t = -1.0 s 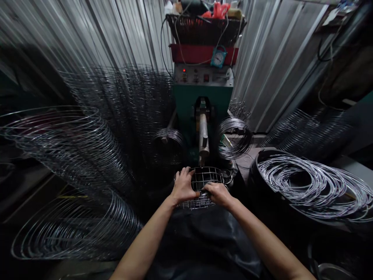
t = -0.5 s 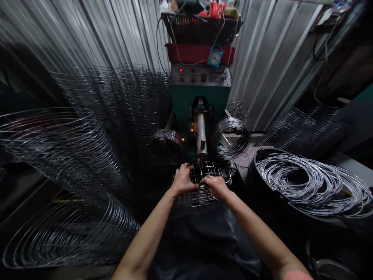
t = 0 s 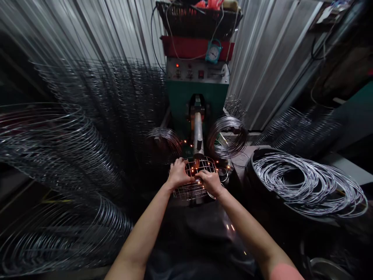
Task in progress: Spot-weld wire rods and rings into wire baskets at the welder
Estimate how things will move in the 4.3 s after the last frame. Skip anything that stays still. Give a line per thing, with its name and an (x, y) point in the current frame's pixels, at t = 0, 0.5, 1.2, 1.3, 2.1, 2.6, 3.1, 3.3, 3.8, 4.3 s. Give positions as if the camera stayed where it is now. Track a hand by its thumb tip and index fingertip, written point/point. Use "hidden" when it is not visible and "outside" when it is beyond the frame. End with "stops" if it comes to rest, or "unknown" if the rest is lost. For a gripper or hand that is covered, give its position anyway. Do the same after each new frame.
welded wire basket: (195, 179) (195, 171) (190, 171) (189, 172) (192, 194) (198, 191) (199, 191) (199, 190) (198, 184) (196, 175)
round wire grid jig: (195, 180) (195, 172) (190, 172) (189, 174) (192, 196) (198, 193) (199, 192) (199, 191) (198, 185) (196, 176)
left hand: (194, 179)/(189, 162) (193, 171)/(186, 157) (182, 181)/(167, 164) (181, 179)/(166, 165) (187, 201)/(179, 180) (195, 199)/(190, 178) (194, 198)/(189, 176) (193, 196)/(189, 175) (193, 188)/(190, 168) (194, 179)/(189, 162)
right hand: (199, 179)/(195, 176) (221, 202)/(222, 199) (231, 204)/(231, 202) (230, 210)/(231, 207) (206, 211)/(199, 213) (202, 195)/(197, 190) (201, 199)/(195, 194) (201, 198)/(196, 195) (200, 187)/(196, 186) (199, 178)/(196, 176)

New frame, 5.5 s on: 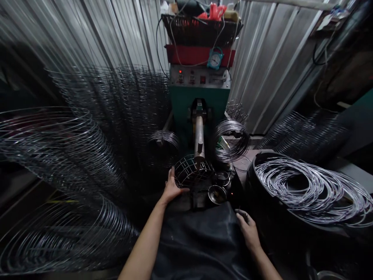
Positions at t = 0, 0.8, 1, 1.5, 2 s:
welded wire basket: (194, 173) (196, 198) (197, 198) (197, 196) (196, 189)
round wire grid jig: (194, 175) (196, 200) (197, 200) (197, 197) (196, 191)
left hand: (188, 188)/(173, 166) (193, 206)/(194, 182) (194, 205)/(194, 180) (194, 201)/(194, 176) (193, 191)/(193, 168)
right hand: (237, 214)/(234, 211) (200, 201)/(196, 202) (200, 198)/(194, 195) (203, 204)/(196, 200) (202, 193)/(195, 190)

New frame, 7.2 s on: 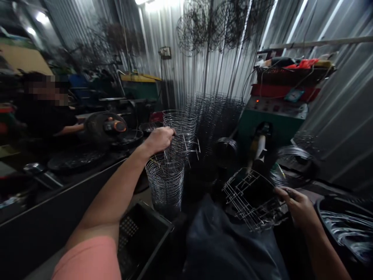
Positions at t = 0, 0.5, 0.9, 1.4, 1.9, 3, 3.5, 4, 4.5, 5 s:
welded wire basket: (178, 149) (164, 169) (164, 170) (163, 168) hidden hidden hidden hidden hidden hidden
round wire grid jig: (254, 200) (250, 206) (248, 210) (249, 206) (231, 207) (229, 231) (231, 233) stops
large wire ring: hidden hidden hidden hidden hidden hidden outside (332, 229) (239, 219) (233, 234)
left hand: (172, 137)/(174, 136) (176, 172)/(177, 172) (176, 173)/(178, 175) (201, 192)/(198, 186) (207, 185)/(209, 185) (221, 207)/(216, 199) unknown
right hand: (275, 188)/(273, 190) (268, 201)/(264, 202) (266, 204)/(263, 207) (277, 210)/(273, 213) (288, 235)/(279, 240) outside outside outside (280, 229)/(277, 223) (266, 251)/(263, 239)

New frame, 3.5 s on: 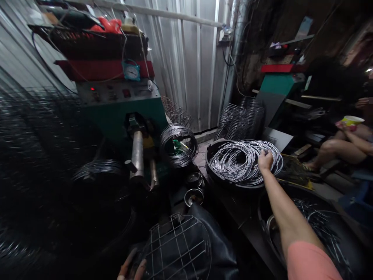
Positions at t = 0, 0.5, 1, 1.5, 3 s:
large wire ring: (256, 159) (216, 179) (162, 254) (173, 262) (170, 268)
right hand: (262, 149)/(260, 150) (244, 172)/(243, 171) (195, 215)/(192, 207) (201, 233)/(196, 222) (203, 242)/(200, 233)

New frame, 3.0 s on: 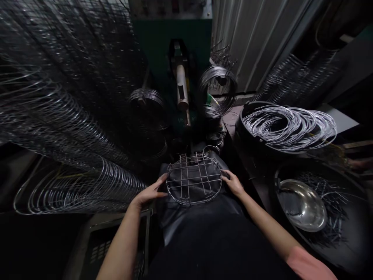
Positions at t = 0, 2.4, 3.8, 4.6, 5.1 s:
thin wire ring: hidden hidden (151, 117) (192, 173) (194, 174)
left hand: (169, 191)/(168, 175) (177, 185)/(167, 170) (167, 138)/(169, 133) unknown
right hand: (221, 176)/(219, 170) (235, 120)/(230, 120) (249, 150)/(246, 146) (216, 153)/(212, 151) (219, 161)/(216, 157)

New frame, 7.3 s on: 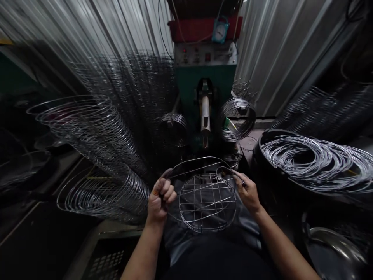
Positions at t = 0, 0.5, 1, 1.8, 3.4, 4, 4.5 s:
round wire grid jig: (207, 202) (206, 201) (207, 201) (208, 200) (206, 200) (213, 195) (223, 194)
large wire ring: (207, 205) (206, 202) (207, 202) (208, 202) (206, 201) (214, 195) (225, 195)
thin wire ring: (207, 202) (206, 200) (207, 201) (208, 200) (206, 200) (215, 194) (225, 194)
wire ring with cross rods: (201, 189) (206, 198) (207, 199) (208, 199) (206, 198) (214, 194) (223, 193)
left hand: (163, 180)/(166, 177) (182, 189)/(180, 182) (183, 192)/(183, 185) (182, 194)/(182, 186) (185, 216)/(179, 183) (215, 184)/(217, 181) (212, 194)/(215, 185)
right hand: (234, 177)/(229, 171) (233, 185)/(229, 180) (233, 189)/(229, 183) (232, 191)/(230, 185) (232, 206)/(232, 191) (242, 186)/(240, 184) (241, 193)/(239, 189)

